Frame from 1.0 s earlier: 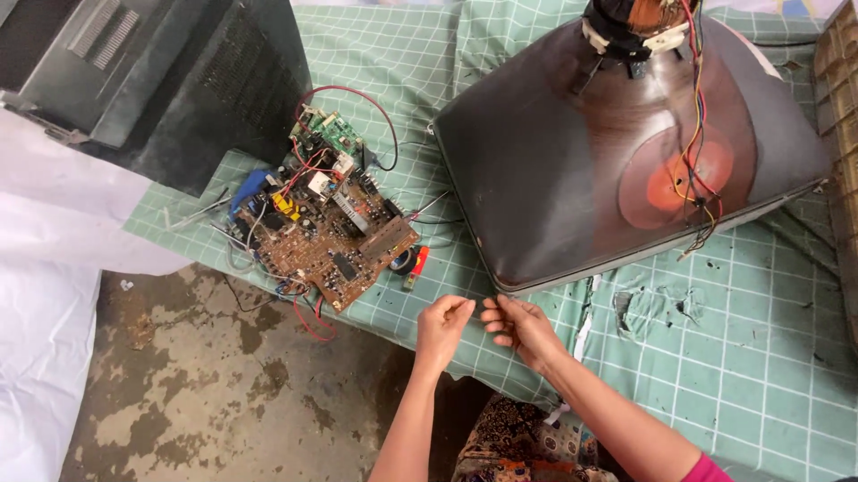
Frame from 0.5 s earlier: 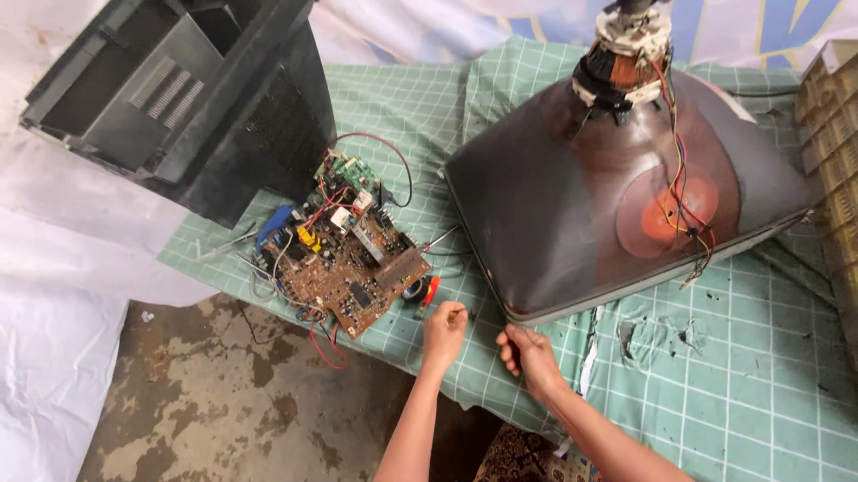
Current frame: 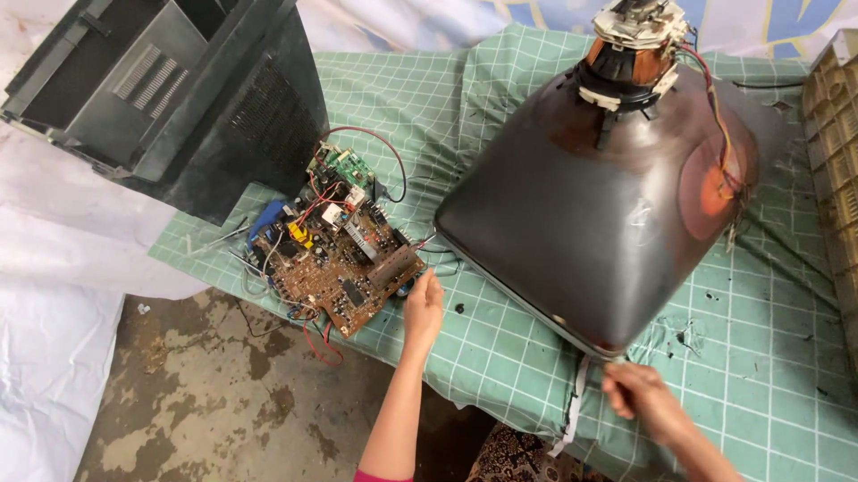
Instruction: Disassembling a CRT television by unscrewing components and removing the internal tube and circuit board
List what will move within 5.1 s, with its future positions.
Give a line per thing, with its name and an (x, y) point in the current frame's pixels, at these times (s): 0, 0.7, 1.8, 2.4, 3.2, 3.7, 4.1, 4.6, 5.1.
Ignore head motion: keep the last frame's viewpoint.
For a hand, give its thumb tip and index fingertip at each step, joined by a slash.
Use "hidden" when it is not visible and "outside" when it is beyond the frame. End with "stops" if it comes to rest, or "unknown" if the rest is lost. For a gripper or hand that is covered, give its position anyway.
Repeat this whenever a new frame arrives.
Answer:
dark glass CRT picture tube: (610, 190) (600, 190) (622, 204) (632, 205) (624, 195) (615, 212) (604, 217) (608, 202) (604, 195)
left hand: (432, 280)/(429, 270) (437, 253)/(437, 265) (485, 320)/(491, 342) (568, 364)/(577, 392) (461, 245)/(468, 251) (429, 166)/(431, 170) (431, 165)/(437, 174) (417, 207)/(425, 208) (412, 244)/(416, 243)
right hand: (609, 369)/(605, 388) (677, 362)/(671, 387) (769, 303)/(759, 322) (771, 298)/(752, 309) (607, 374)/(588, 389) (602, 385)/(589, 401) unknown

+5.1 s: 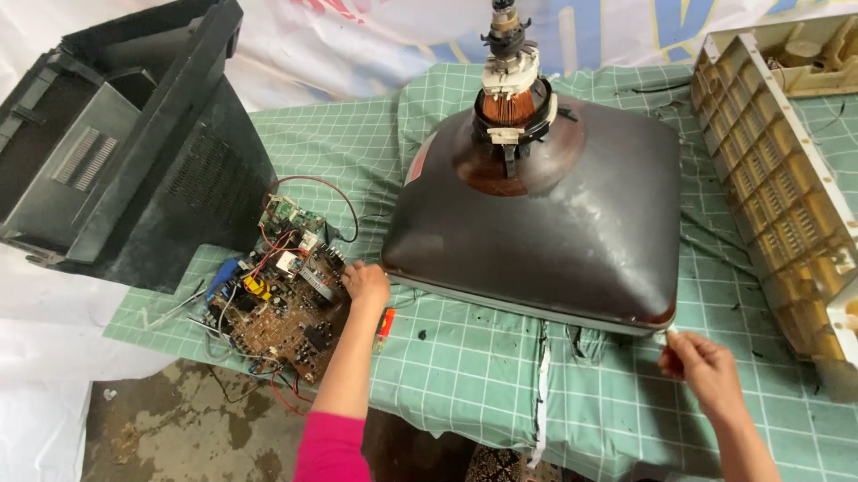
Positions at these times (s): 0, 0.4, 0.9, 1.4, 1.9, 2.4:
left hand: (371, 281)/(376, 279) (384, 309)/(384, 307) (413, 349)/(422, 357) (477, 381)/(489, 387) (559, 398)/(574, 408) (446, 337)/(455, 338)
right hand: (671, 333)/(664, 351) (704, 299)/(689, 325) (728, 257)/(712, 278) (703, 254)/(705, 245) (620, 366)/(604, 365) (599, 397)/(581, 407)

